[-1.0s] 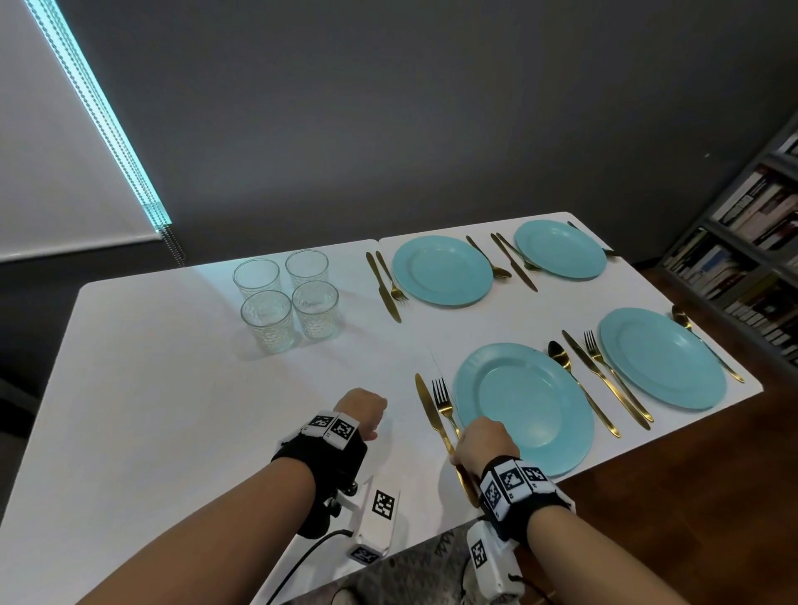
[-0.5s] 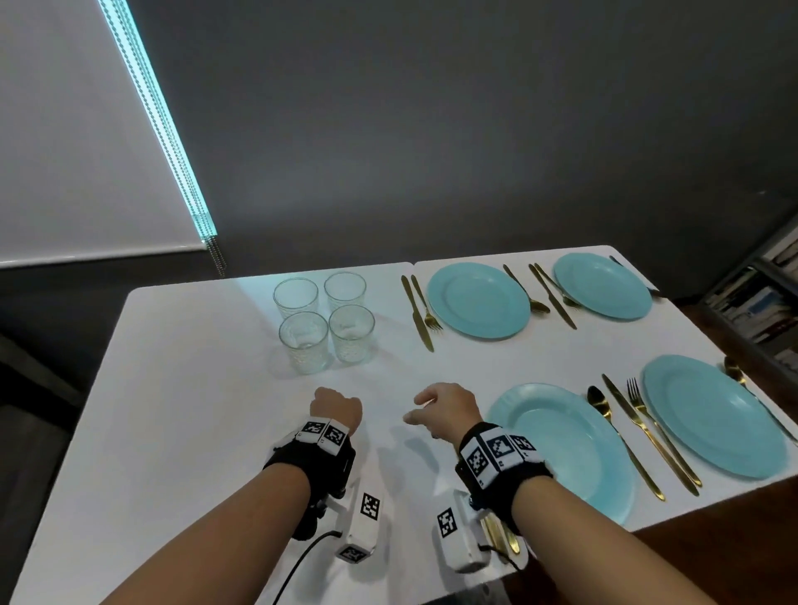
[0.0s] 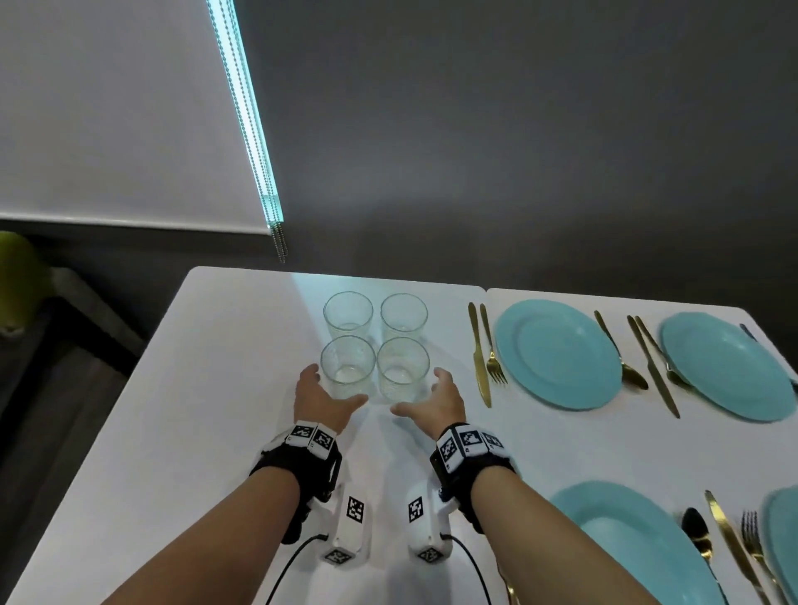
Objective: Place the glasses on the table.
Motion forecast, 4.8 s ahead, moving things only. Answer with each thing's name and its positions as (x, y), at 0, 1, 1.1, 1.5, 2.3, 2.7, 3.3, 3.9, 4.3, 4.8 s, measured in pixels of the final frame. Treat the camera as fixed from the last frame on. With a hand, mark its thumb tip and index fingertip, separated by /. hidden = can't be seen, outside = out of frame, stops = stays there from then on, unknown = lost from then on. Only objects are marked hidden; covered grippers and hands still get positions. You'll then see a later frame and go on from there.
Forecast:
clear textured drinking glass: (348, 367) (345, 398) (363, 404) (492, 422) (713, 409) (731, 416) (755, 441) (740, 448) (748, 453) (748, 453)
clear textured drinking glass: (403, 368) (427, 400) (452, 409) (634, 472) outside outside outside outside outside outside
left hand: (366, 398)/(317, 369) (373, 432)/(335, 393) (394, 443)/(356, 397) (526, 482)/(477, 407) (768, 456)/(683, 401) (773, 459)/(703, 405) (782, 481)/(728, 423) (766, 490)/(704, 423) (693, 444)/(642, 392) (440, 379)/(420, 363)
right hand: (391, 406)/(436, 370) (400, 424)/(436, 397) (424, 437)/(457, 411) (609, 501)/(638, 475) outside outside outside outside outside (528, 418)/(542, 389)

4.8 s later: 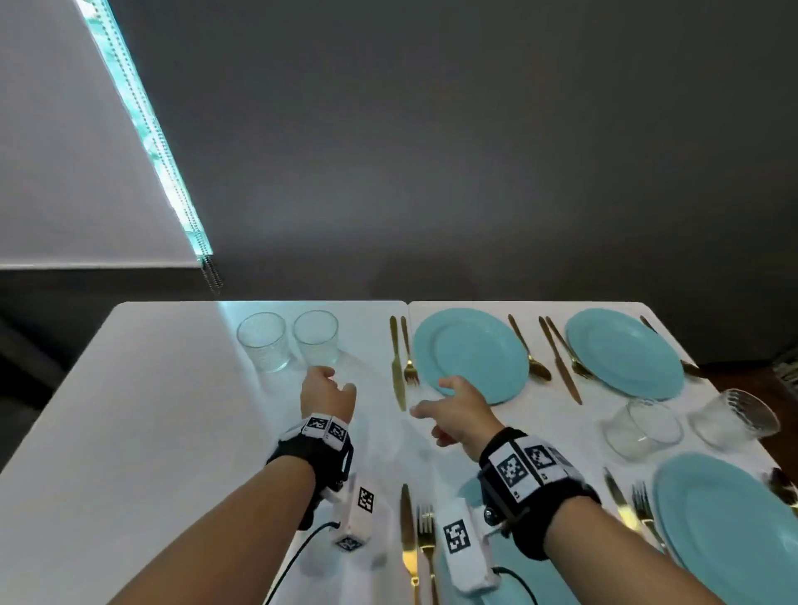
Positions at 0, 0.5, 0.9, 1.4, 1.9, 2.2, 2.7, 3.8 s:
clear textured drinking glass: (264, 341) (264, 341) (267, 340) (269, 349) (377, 378) (422, 408) (445, 418) (470, 431)
clear textured drinking glass: (317, 338) (317, 338) (319, 336) (327, 346) (490, 399) (554, 427) (563, 427) (564, 428)
left hand: (346, 385)/(329, 373) (280, 366)/(235, 356) (289, 357)/(252, 338) (292, 364)/(265, 353) (401, 402)/(367, 380) (448, 436)/(404, 406) (462, 448)/(424, 416) (488, 463)/(444, 423)
right hand: (415, 411)/(437, 384) (312, 380)/(351, 361) (299, 357)/(339, 331) (305, 359)/(343, 342) (473, 412)/(503, 388) (534, 438)/(568, 425) (541, 444)/(576, 423) (576, 473)/(600, 429)

